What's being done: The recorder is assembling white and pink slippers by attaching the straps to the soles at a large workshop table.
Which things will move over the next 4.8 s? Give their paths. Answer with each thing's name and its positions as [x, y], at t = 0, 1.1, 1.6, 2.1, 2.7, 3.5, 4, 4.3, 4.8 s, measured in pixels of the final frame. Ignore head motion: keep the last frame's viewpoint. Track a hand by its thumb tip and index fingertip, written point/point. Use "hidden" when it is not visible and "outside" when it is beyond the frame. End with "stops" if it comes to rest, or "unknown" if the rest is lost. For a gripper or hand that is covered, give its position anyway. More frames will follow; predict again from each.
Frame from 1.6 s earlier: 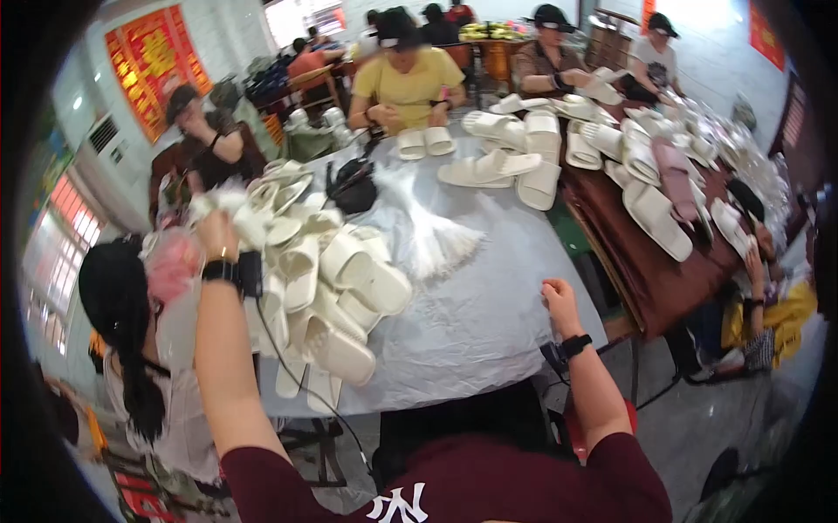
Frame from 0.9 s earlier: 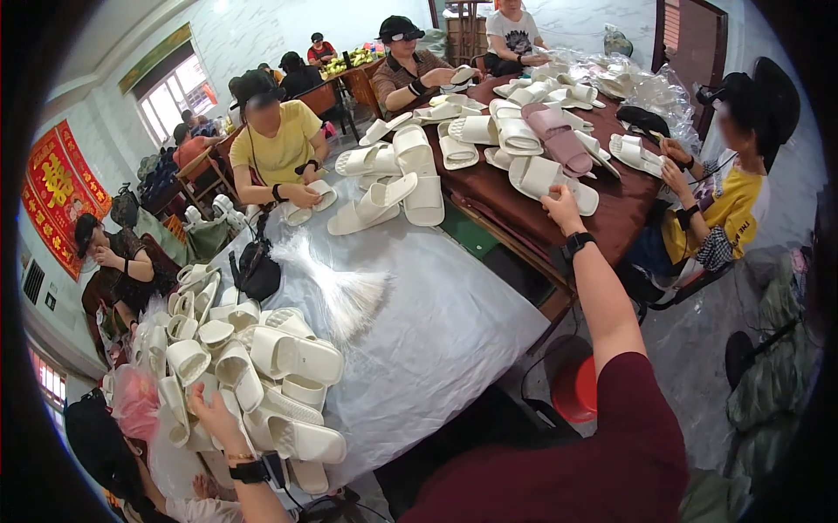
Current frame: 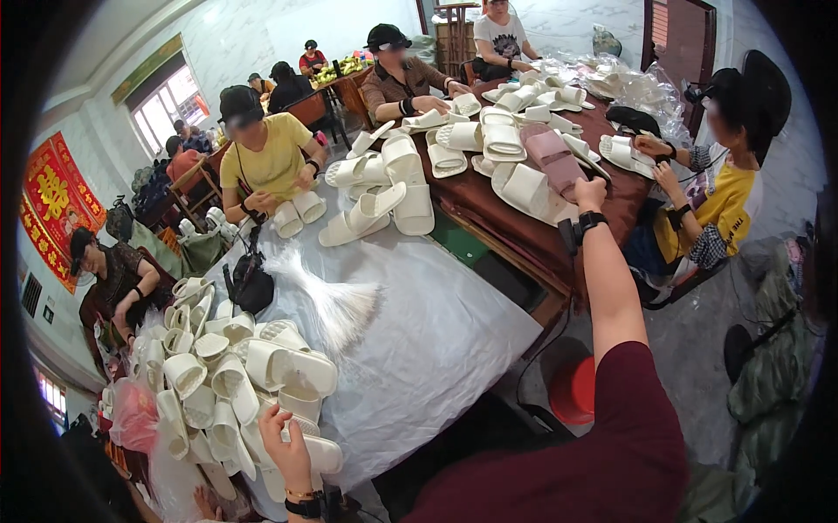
pink slipper: [560, 167] [437, 314] [418, 389] [402, 408] [410, 397] stops
pink slipper: [545, 145] [430, 268] [432, 345] [440, 355] [448, 362] stops
thin clear plastic tie: hidden hidden hidden hidden hidden [373, 323] [372, 326] [422, 339] [460, 352]
left hand: [292, 426]/[288, 417] [428, 394]/[410, 371] [405, 423]/[400, 408] [383, 426]/[381, 413] [399, 346]/[395, 336] [364, 330]/[362, 329] [377, 337]/[371, 328] [373, 350]/[366, 334] [432, 369]/[431, 360]
right hand: [579, 179]/[594, 178] [454, 346]/[444, 335] [453, 344]/[451, 333] [463, 329]/[457, 330] [432, 318]/[432, 314] [389, 330]/[385, 324] [380, 330]/[377, 329] [431, 339]/[430, 345] [481, 324]/[478, 328]

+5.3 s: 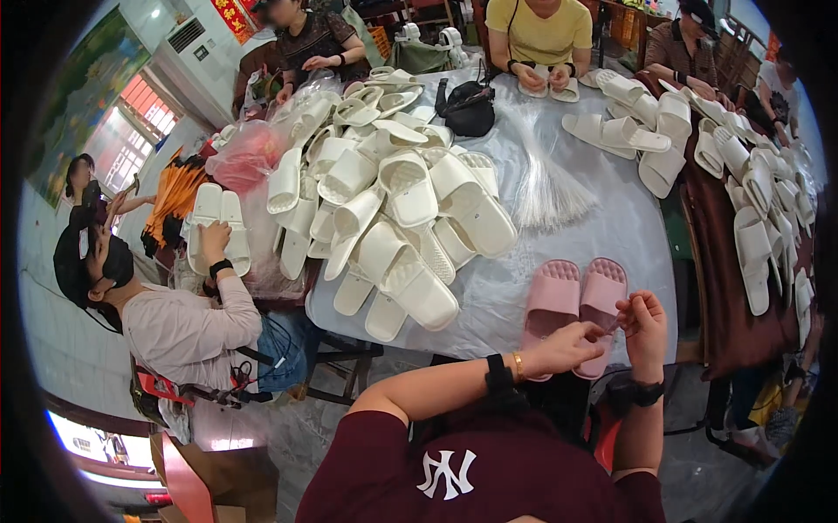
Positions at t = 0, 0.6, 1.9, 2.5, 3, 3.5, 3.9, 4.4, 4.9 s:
thin clear plastic tie: [615, 323] [589, 338] [576, 345] [580, 293] [578, 277] [580, 268] stops
left hand: [598, 343]/[599, 333] [579, 347]/[570, 346] [558, 364]/[554, 359] [536, 269]/[530, 265] [540, 260]/[533, 261] [552, 256]/[548, 253] [578, 258]/[577, 258] [581, 265]/[581, 264] [581, 267]/[580, 266]
right hand: [640, 296]/[635, 295] [598, 349]/[601, 326] [594, 347]/[593, 342] [637, 291]/[636, 290] [624, 272]/[623, 274] [608, 259]/[604, 256] [600, 263]/[596, 258] stops

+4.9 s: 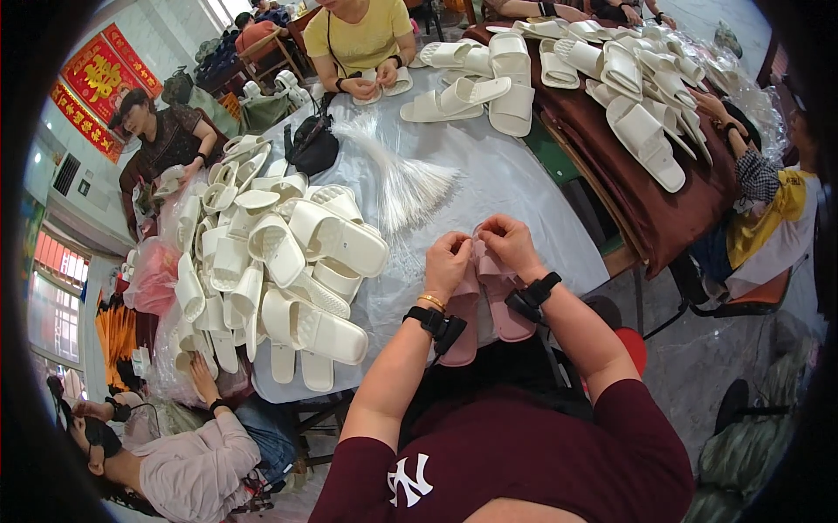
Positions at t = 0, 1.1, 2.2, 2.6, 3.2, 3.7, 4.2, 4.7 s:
pink slipper: [461, 310] [461, 310] [441, 299] [444, 309] [429, 293] [241, 228] [250, 241] [233, 262]
pink slipper: [501, 293] [501, 293] [501, 284] [501, 273] [494, 272] [245, 171] [245, 201] [238, 198]
left hand: [468, 241]/[468, 240] [476, 239]/[475, 239] [492, 291]/[492, 265] [486, 274]/[477, 239] [478, 246]/[473, 225] [218, 193]/[214, 193] [244, 234]/[224, 223] [381, 307]/[368, 279]
right hand: [482, 233]/[482, 231] [487, 237]/[485, 235] [522, 239]/[519, 238] [531, 231]/[526, 229] [546, 222]/[540, 222] [546, 223]/[540, 222] [546, 220]/[539, 221] [657, 167]/[679, 158]

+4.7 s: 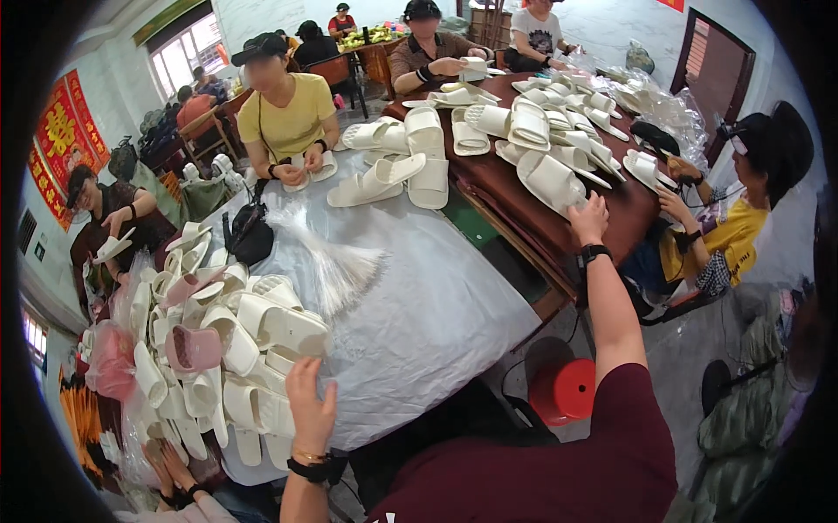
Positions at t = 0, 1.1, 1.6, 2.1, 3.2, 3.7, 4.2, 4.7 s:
white slipper: [553, 184] [520, 157] hidden hidden [430, 314] [431, 318] [412, 348] [414, 357]
white slipper: hidden hidden hidden hidden [522, 136] [554, 129] [449, 299] [455, 302]
left hand: [329, 386]/[312, 362] [372, 435]/[362, 422] [380, 425]/[373, 414] [411, 389]/[407, 375] [460, 348]/[440, 312] [458, 332]/[455, 314] [409, 368]/[380, 341] [404, 359]/[390, 329]
right hand: [569, 207]/[590, 191] [525, 152]/[525, 146] [533, 139]/[535, 132] unknown

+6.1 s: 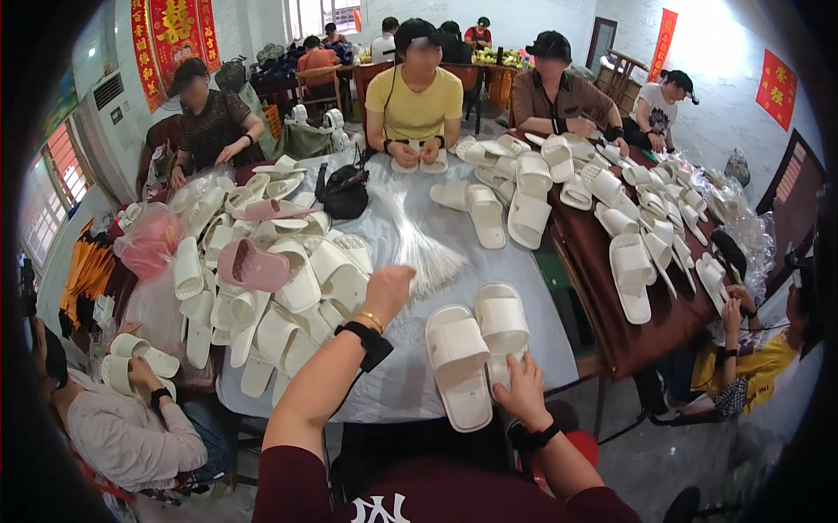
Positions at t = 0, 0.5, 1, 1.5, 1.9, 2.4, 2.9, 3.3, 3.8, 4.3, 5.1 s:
thin clear plastic tie: [418, 273] [447, 298] [451, 331] [444, 324] [439, 319] [457, 336] [461, 335] [454, 318] [489, 317] [492, 321] [472, 309]
left hand: [410, 275]/[410, 276] [428, 301]/[434, 294] [452, 318]/[457, 306] [430, 294]/[421, 286] [435, 317]/[434, 307] [452, 327]/[439, 330] [455, 312]/[453, 317] [449, 311]/[449, 316] [482, 294]/[481, 295] [488, 306]/[487, 310] [469, 308]/[473, 308]
right hand: [497, 388]/[512, 358] [504, 364]/[514, 335] [459, 353]/[449, 357] [580, 372]/[575, 389] [517, 408]/[521, 414] [463, 365]/[463, 369] [469, 373]/[471, 378] [549, 386]/[550, 386] [501, 359]/[502, 358] [498, 352]/[497, 351] [474, 317]/[473, 304]

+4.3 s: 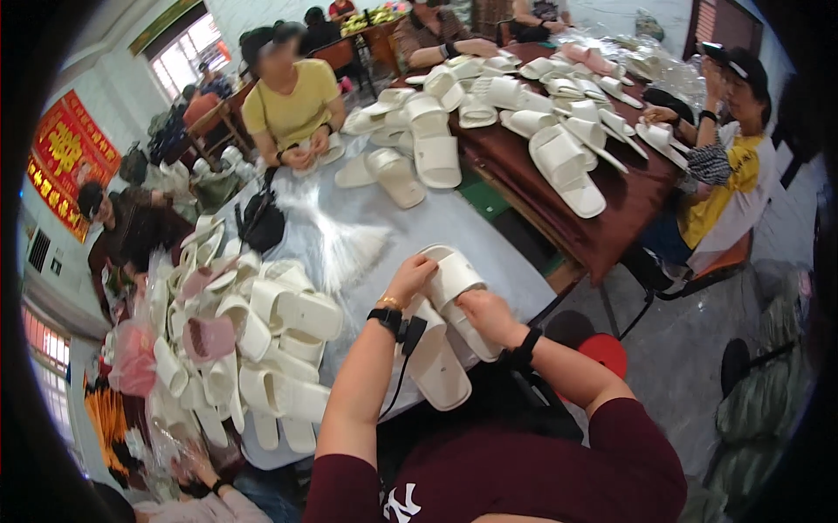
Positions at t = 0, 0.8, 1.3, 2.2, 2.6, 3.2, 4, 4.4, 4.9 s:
white slipper: [433, 353] [433, 353] [433, 353] [433, 353] [433, 353] [433, 353] [404, 345] [379, 331] [149, 310]
white slipper: [462, 295] [462, 295] [462, 295] [462, 295] [462, 295] [462, 295] [455, 314] [428, 318] [174, 275]
thin clear plastic tie: [444, 277] [416, 277] [421, 276] [420, 279] [423, 281] [422, 281] hidden hidden hidden
left hand: [433, 265]/[436, 268] [412, 277]/[417, 276] [413, 278]/[415, 274] [414, 279]/[418, 280] [417, 283]/[420, 283] [422, 283]/[423, 284] [453, 320]/[440, 335] [424, 313]/[417, 325] [169, 274]/[169, 285]
right hand: [462, 306]/[462, 305] [422, 283]/[415, 271] [429, 277]/[427, 272] [429, 281]/[427, 276] [429, 283]/[428, 278] [429, 281]/[428, 278] [489, 284]/[493, 293] [497, 280]/[497, 296] [496, 279]/[497, 293]

